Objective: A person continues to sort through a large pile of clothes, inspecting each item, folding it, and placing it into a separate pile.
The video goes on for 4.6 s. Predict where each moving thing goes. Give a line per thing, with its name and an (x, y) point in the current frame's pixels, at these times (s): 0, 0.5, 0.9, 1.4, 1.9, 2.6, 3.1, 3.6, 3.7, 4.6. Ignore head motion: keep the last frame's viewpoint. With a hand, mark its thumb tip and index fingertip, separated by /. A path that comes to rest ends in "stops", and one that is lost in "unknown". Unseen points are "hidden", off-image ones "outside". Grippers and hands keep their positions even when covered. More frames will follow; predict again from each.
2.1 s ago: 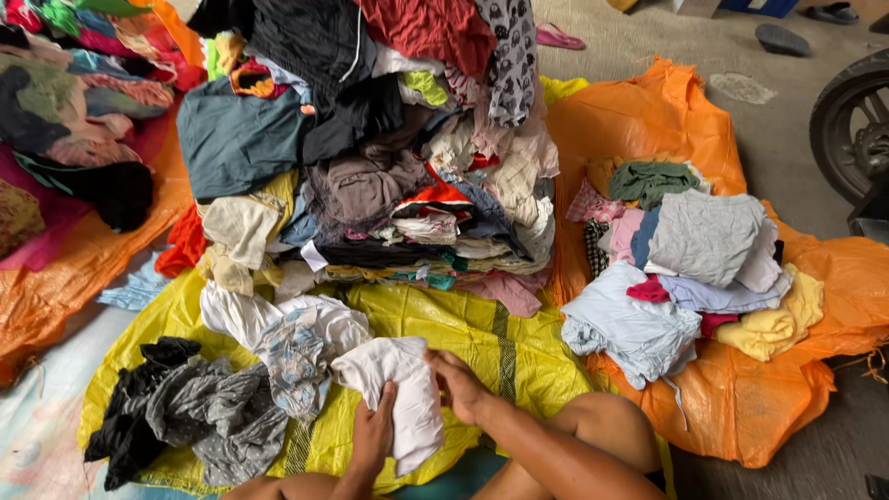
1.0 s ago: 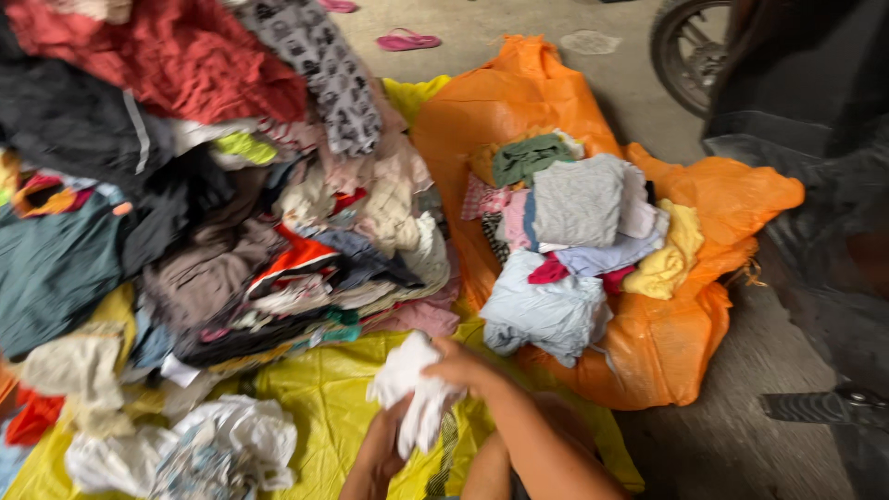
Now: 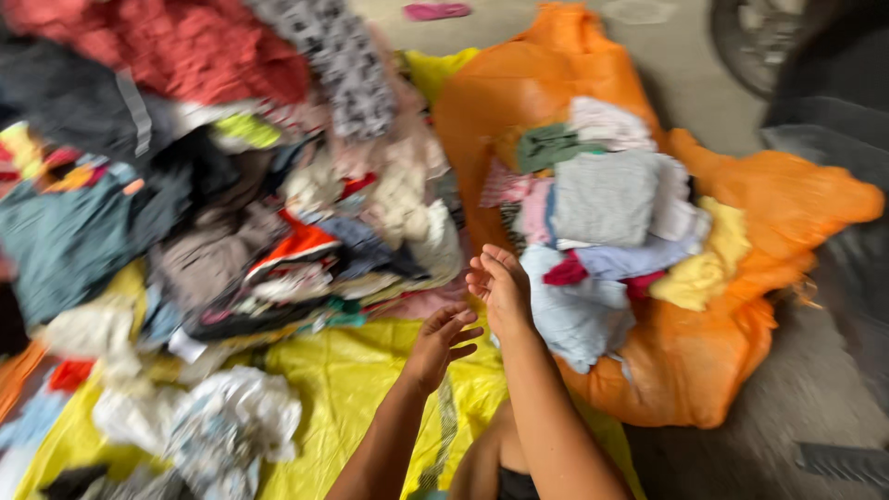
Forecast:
light blue patterned garment: (215, 437) (215, 437) (215, 437) (233, 442) (316, 417) (348, 479) (328, 445) (296, 398) (312, 402) (350, 422)
left hand: (466, 315)/(467, 304) (300, 480)/(306, 470) (328, 459)/(330, 455) (277, 441)/(270, 434) (306, 455)/(293, 424) (331, 486)/(331, 447) (263, 482)/(275, 480) (202, 471)/(214, 454) (249, 481)/(254, 459) (345, 493)/(318, 441)
right hand: (483, 254)/(487, 249) (357, 448)/(356, 422) (385, 466)/(386, 434) (394, 455)/(393, 429) (329, 434)/(350, 395) (323, 461)/(325, 449) (394, 385)/(376, 378) (395, 353)/(356, 346) (409, 385)/(365, 375) (378, 445)/(375, 399)

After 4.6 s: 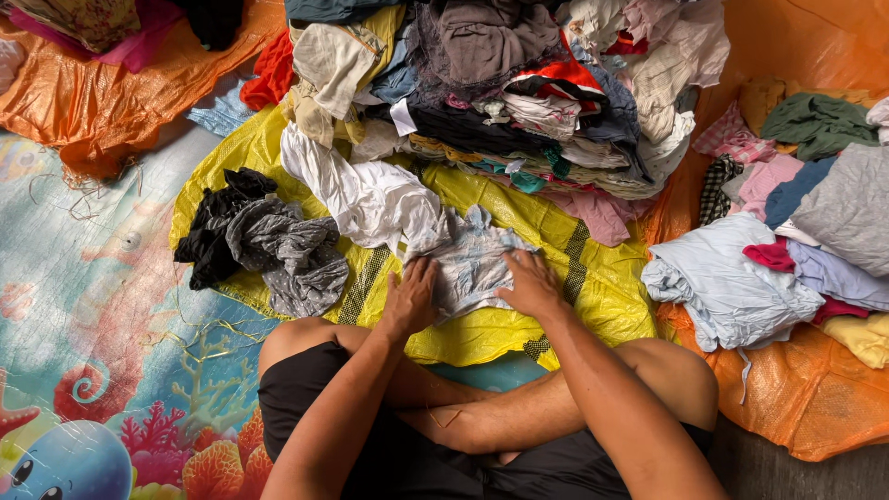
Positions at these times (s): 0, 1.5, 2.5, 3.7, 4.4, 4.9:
light blue patterned garment: (474, 261) (458, 267) (455, 301) (472, 273) (461, 266) (470, 300)
left hand: (438, 314)/(435, 261) (437, 294)/(430, 281) (462, 306)/(453, 295) (443, 274)/(447, 255) (380, 247)/(387, 244) (466, 301)/(442, 236)
right hand: (493, 293)/(503, 255) (492, 291)/(491, 268) (466, 280)/(466, 283) (513, 239)/(501, 237) (541, 226)/(531, 227) (484, 309)/(457, 293)

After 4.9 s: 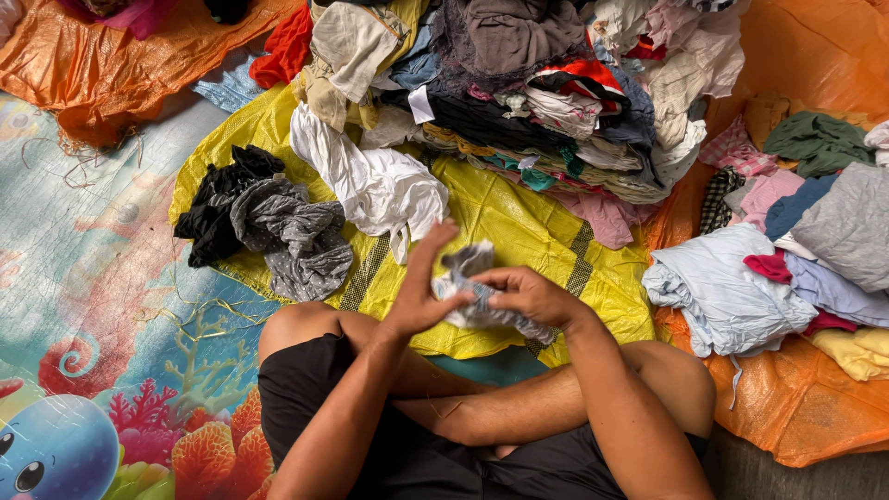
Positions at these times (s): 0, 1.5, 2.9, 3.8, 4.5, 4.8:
light blue patterned garment: (481, 294) (483, 221) (466, 258) (456, 259) (451, 261) (444, 263)
left hand: (480, 295)/(459, 230) (474, 245)/(480, 221) (427, 266)/(436, 243) (437, 289)/(434, 250) (421, 285)/(400, 276) (417, 261)/(405, 248)
right hand: (495, 305)/(468, 287) (500, 279)/(489, 256) (509, 261)/(506, 269) (455, 283)/(450, 253) (480, 279)/(496, 248) (479, 277)/(497, 248)

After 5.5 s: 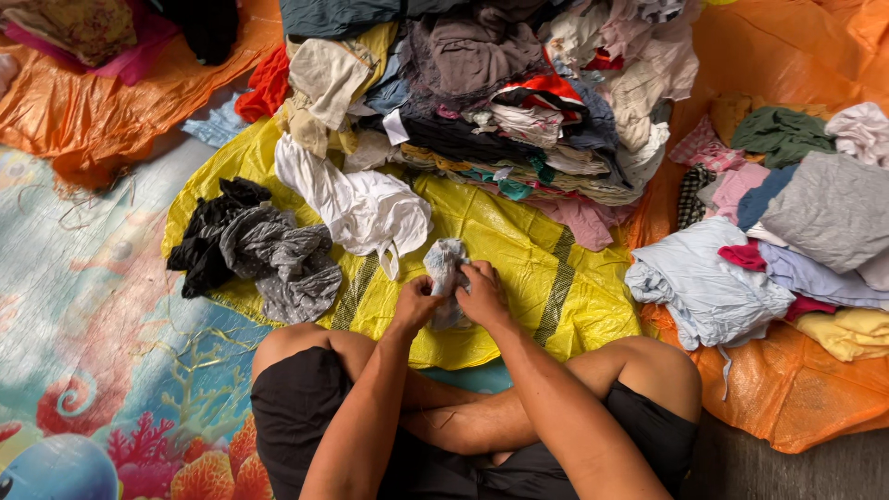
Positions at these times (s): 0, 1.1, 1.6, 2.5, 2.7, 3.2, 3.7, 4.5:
light blue patterned garment: (446, 275) (483, 306) (740, 133) stops
grey polka-dot shorts: (282, 260) (282, 260) (282, 260) (282, 260) (282, 260) (288, 252) (463, 267) (461, 258)
left hand: (446, 299)/(442, 291) (487, 300)/(493, 301) (662, 153)/(613, 145) (399, 275)/(396, 264) (393, 258)/(390, 257) (344, 259)/(330, 259) (483, 332)/(476, 326) (360, 243)/(374, 239)
right hand: (457, 288)/(462, 267) (519, 300)/(514, 289) (774, 170)/(731, 176) (508, 286)/(507, 266) (500, 298)/(504, 272) (476, 303)/(492, 273) (470, 243)/(477, 256) (517, 231)/(517, 238)

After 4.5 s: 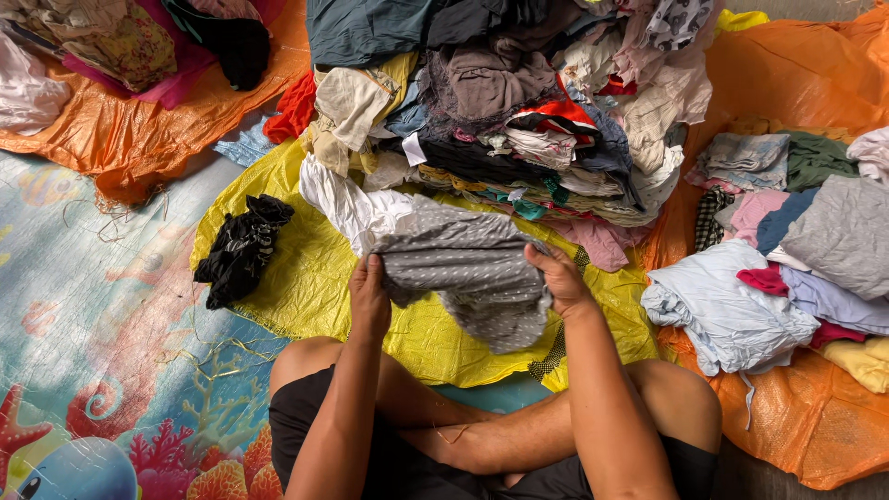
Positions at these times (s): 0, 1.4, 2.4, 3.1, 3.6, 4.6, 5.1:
grey polka-dot shorts: (468, 271) (481, 309) (473, 260) (488, 278) (511, 292) (523, 302) (583, 328)
left hand: (373, 255)/(387, 252) (476, 314)/(468, 266) (418, 298)/(415, 303) (419, 293)/(408, 274) (476, 310)/(478, 313) (506, 280)/(496, 253) (514, 329)/(510, 264)
right hand: (523, 246)/(524, 253) (474, 290)/(471, 294) (549, 310)/(543, 301) (519, 301)/(521, 295) (483, 290)/(495, 271) (502, 300)/(520, 244) (600, 300)/(584, 248)

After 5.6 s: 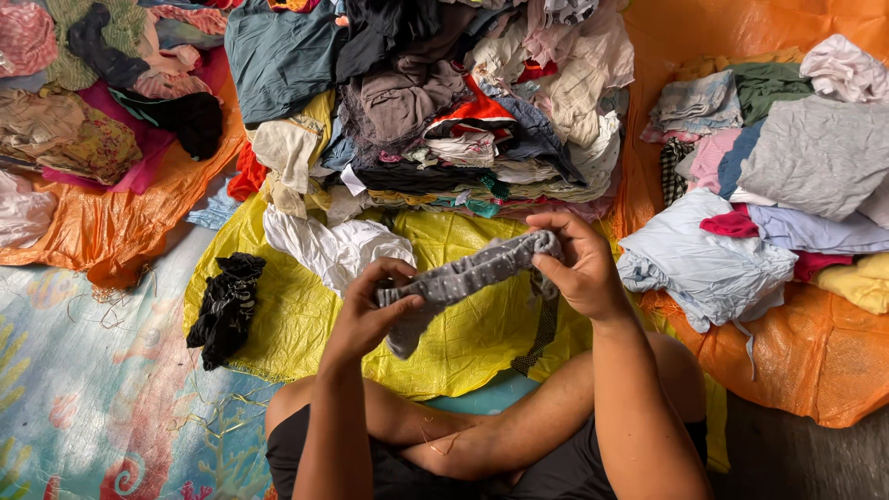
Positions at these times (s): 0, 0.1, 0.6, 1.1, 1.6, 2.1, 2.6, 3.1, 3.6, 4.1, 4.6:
grey polka-dot shorts: (465, 282) (463, 280) (479, 298) (524, 263) (490, 277) (473, 276) (467, 272) (455, 271) (455, 300) (451, 307) (451, 307)
left hand: (426, 304)/(414, 269) (423, 313)/(407, 277) (420, 324)/(408, 310) (443, 312)/(441, 307) (456, 337)/(440, 335) (422, 357)/(434, 327) (432, 330)/(435, 317) (419, 331)/(425, 323) (412, 342)/(416, 328) (417, 344)/(400, 325) (409, 315)/(384, 277)
right hand: (534, 260)/(531, 220) (538, 253)/(534, 220) (571, 226)/(563, 205) (620, 204)/(618, 199) (475, 246)/(460, 202) (516, 351)/(502, 320) (469, 364)/(468, 305) (526, 297)/(511, 292) (512, 296)/(512, 286) (498, 281)/(500, 259) (447, 307)/(444, 283)

